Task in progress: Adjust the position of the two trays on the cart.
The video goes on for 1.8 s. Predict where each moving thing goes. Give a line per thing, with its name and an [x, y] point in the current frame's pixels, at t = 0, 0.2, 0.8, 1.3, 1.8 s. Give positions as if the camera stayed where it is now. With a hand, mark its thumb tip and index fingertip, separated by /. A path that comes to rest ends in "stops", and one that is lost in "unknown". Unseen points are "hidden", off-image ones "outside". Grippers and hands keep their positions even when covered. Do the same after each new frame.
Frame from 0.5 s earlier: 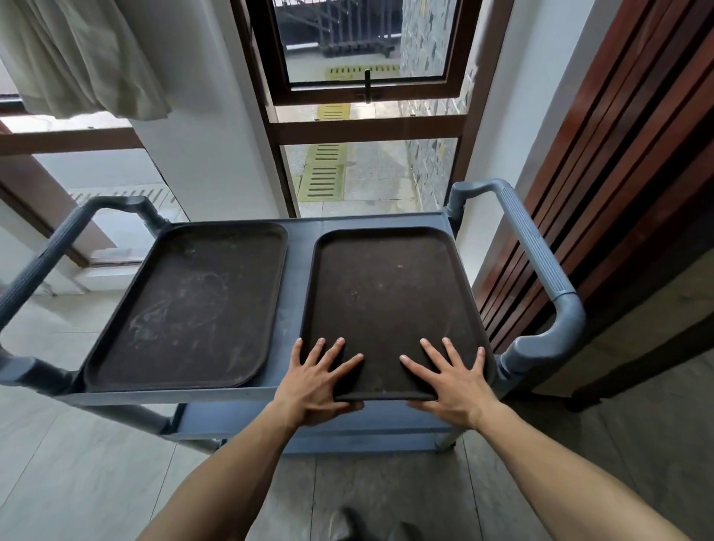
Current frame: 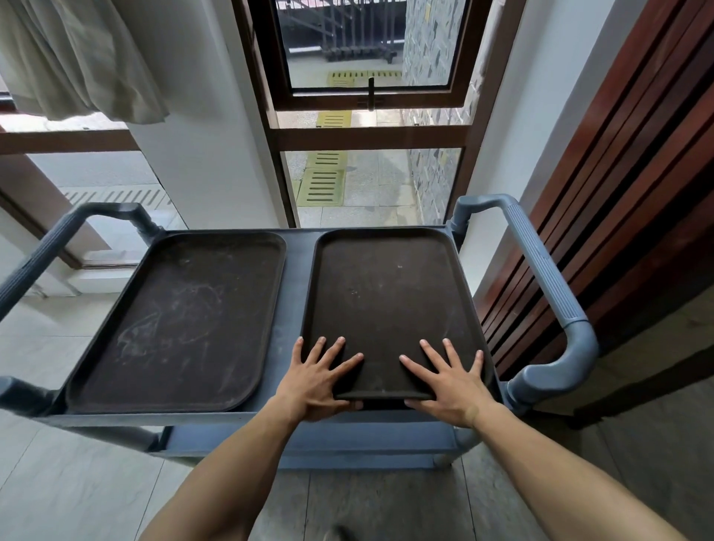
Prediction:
left hand: [361, 401]/[360, 347] [362, 390]/[360, 339] [364, 390]/[363, 342] [350, 423]/[367, 365] [343, 414]/[369, 385]
right hand: [405, 400]/[402, 353] [405, 388]/[402, 344] [401, 392]/[402, 348] [415, 424]/[405, 365] [417, 416]/[406, 383]

